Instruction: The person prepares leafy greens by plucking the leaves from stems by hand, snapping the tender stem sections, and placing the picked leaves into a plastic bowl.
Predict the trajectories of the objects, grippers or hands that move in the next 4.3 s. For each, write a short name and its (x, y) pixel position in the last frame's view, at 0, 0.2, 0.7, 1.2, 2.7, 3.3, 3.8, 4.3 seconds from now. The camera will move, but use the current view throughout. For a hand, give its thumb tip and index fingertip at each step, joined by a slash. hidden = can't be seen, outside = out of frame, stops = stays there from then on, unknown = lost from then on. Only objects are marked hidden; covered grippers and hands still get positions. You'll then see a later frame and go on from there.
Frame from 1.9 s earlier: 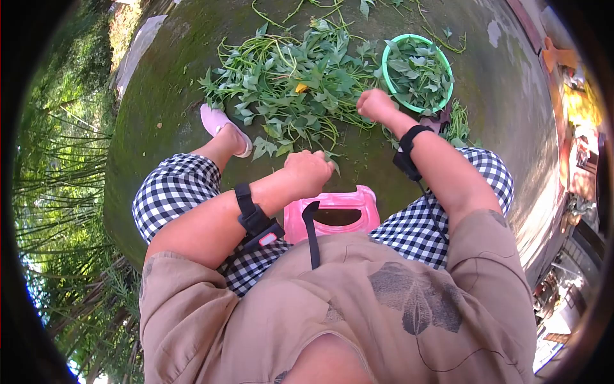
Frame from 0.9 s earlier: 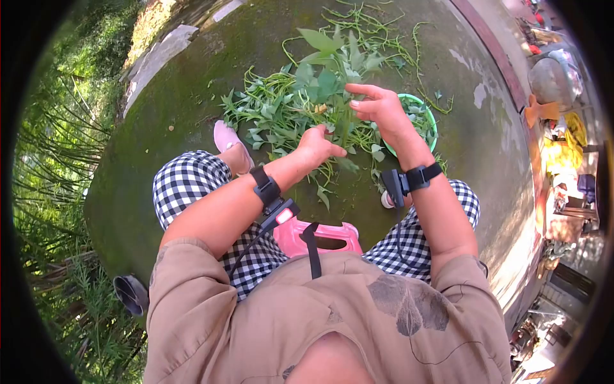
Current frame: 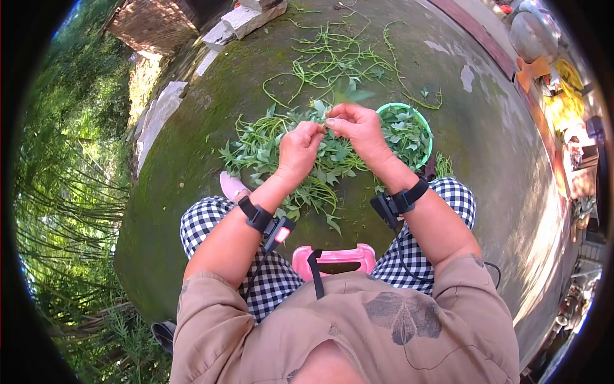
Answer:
short leafy green sprig: (343, 104) (347, 104) (354, 107) (355, 113) (354, 123) (343, 143) (341, 151) (326, 147)
left hand: (321, 135)/(320, 131) (327, 135)/(327, 129) (333, 131)/(336, 132) (332, 130)/(336, 134) (335, 132)/(337, 135) (338, 143)/(339, 147) (338, 156)/(339, 160) (324, 138)/(329, 141)
right hand: (331, 122)/(330, 120) (336, 120)/(334, 117) (345, 119)/(343, 118) (349, 123)/(347, 120) (359, 120)/(358, 126) (347, 146)/(346, 140) (368, 134)/(369, 132) (419, 127)/(424, 121)

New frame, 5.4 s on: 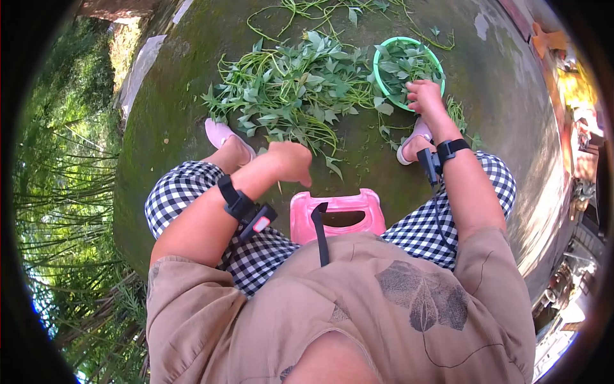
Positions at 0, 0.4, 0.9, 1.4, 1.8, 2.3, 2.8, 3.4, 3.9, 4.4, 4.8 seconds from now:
long branching leafy vine stem: hidden (297, 84) (287, 87) (294, 34) (295, 27) (323, 13) outside (377, 3) (344, 27) (343, 30) (365, 33)
left hand: (302, 182)/(301, 169) (290, 175)/(296, 171) (278, 99)/(276, 102) (274, 63)/(272, 65) (307, 50)/(310, 51) (310, 82)/(317, 66) (292, 105)/(286, 89) (307, 35)/(304, 32) (365, 76)/(367, 72) (335, 68)/(342, 71) (292, 33)/(301, 35)
right hand: (408, 84)/(408, 85) (294, 108)/(287, 104) (289, 103)/(286, 90) (324, 94)/(323, 89) (317, 63)/(318, 52) (376, 23)/(366, 19) (485, 23)/(473, 12) (433, 18)/(420, 12) (377, 31)/(369, 28) (378, 33)/(370, 30) (410, 41)/(402, 37)

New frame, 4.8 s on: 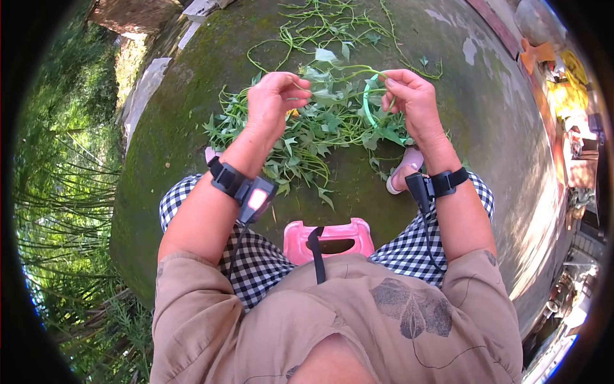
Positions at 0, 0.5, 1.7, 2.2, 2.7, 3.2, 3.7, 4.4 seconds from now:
long branching leafy vine stem: (350, 77) (343, 96) (331, 105) (331, 130) (338, 134) (345, 136) (346, 180) (324, 135)
left hand: (289, 77)/(297, 79) (335, 109)/(335, 105) (319, 114)/(317, 113) (325, 128)/(325, 124) (330, 126)/(329, 127) (292, 83)/(295, 84) (241, 66)/(249, 66) (284, 88)/(284, 81)
right hand: (388, 81)/(382, 78) (364, 98)/(357, 97) (346, 102)/(339, 101) (337, 126)/(338, 122) (340, 132)/(344, 127) (351, 141)/(354, 139) (351, 178)/(354, 173) (326, 139)/(328, 136)

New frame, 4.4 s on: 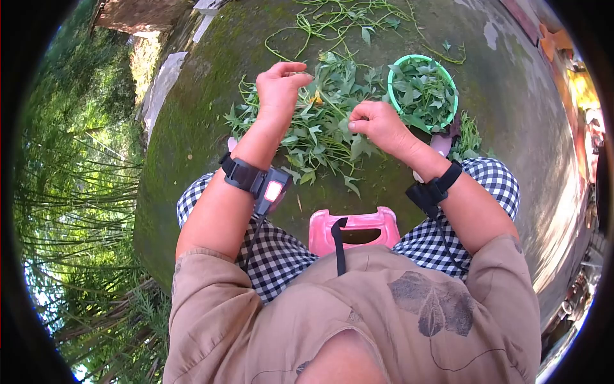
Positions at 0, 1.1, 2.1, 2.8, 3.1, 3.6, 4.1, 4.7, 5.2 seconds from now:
long branching leafy vine stem: (349, 123) (358, 128) (359, 129) (352, 122) (367, 111) (381, 100) (378, 93) (393, 107) (369, 122)
left hand: (305, 75)/(305, 68) (336, 90)/(340, 93) (354, 128)/(354, 129) (328, 102)/(337, 103) (324, 134)/(331, 133) (325, 132)/(330, 136) (335, 130)/(334, 134) (356, 141)/(357, 144) (353, 146)/(359, 150)
right hand: (352, 127)/(354, 124) (360, 125)/(360, 123) (365, 135)/(365, 129) (364, 124)/(359, 118) (378, 104)/(370, 102) (390, 95)/(386, 92) (386, 91)/(383, 90) (393, 108)/(391, 104) (378, 126)/(361, 111)

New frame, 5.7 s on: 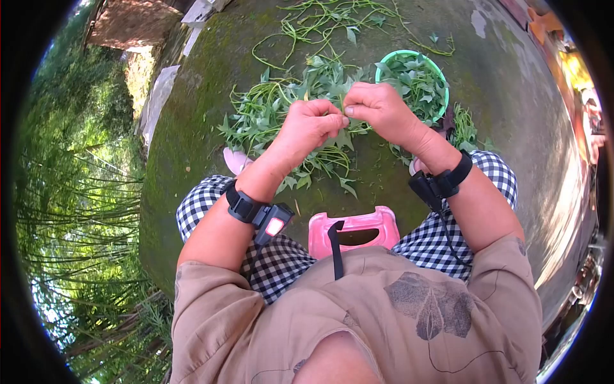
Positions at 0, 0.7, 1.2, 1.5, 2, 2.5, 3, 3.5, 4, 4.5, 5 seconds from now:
long branching leafy vine stem: (343, 109) (340, 112) (347, 133) (352, 158) (359, 177) (367, 166) (362, 112) (328, 101) (326, 102) (336, 118) (332, 111)
green leaf with thin stalk: hidden hidden (295, 105) (303, 112) (356, 99) (420, 90) hidden hidden hidden hidden hidden
left hand: (344, 119)/(344, 124) (326, 97)/(330, 102) (281, 88)/(288, 89) (284, 92)/(289, 93) (349, 81)/(355, 83) (408, 73)/(404, 76) (342, 118)/(348, 123) (313, 102)/(317, 105) (311, 107)/(316, 107) (330, 114)/(330, 114) (323, 99)/(328, 103)
right hand: (349, 112)/(350, 110) (348, 120)/(351, 119) (353, 138)/(359, 133) (362, 181)/(366, 170) (363, 203)/(361, 202) (377, 192)/(375, 190) (385, 93)/(378, 88) (357, 89)/(358, 78) (339, 97)/(338, 91) (345, 108)/(345, 101) (343, 102)/(342, 98)

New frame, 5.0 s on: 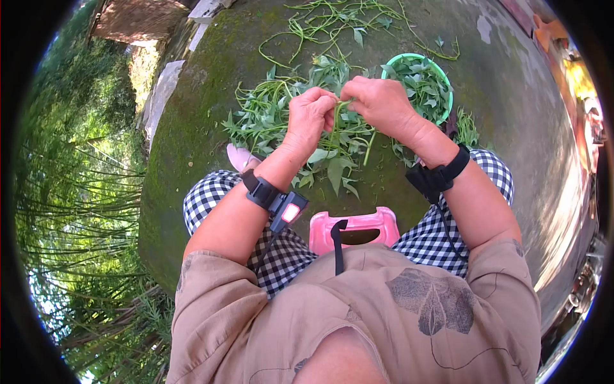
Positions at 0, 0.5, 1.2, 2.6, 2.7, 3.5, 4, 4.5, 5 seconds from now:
long branching leafy vine stem: (341, 110) (346, 107) (347, 115) (354, 114) (353, 113) (381, 100) (353, 106) (358, 136) hidden
tender leafy shoot tip: hidden hidden hidden hidden hidden hidden hidden (316, 137) (287, 128)
left hand: (333, 99)/(337, 103) (265, 64)/(272, 63) (330, 117)/(328, 113) (336, 110)/(333, 116) (336, 109)/(334, 114) (265, 60)/(271, 65) (332, 118)/(340, 126) (321, 122)/(312, 127) (277, 85)/(286, 84)
right hand: (352, 103)/(351, 99) (366, 101)/(365, 96) (362, 114)/(364, 111) (370, 116)/(372, 110) (369, 116)/(371, 111) (395, 103)/(398, 102) (370, 104)/(369, 98) (371, 135)/(368, 128) (349, 42)/(350, 36)

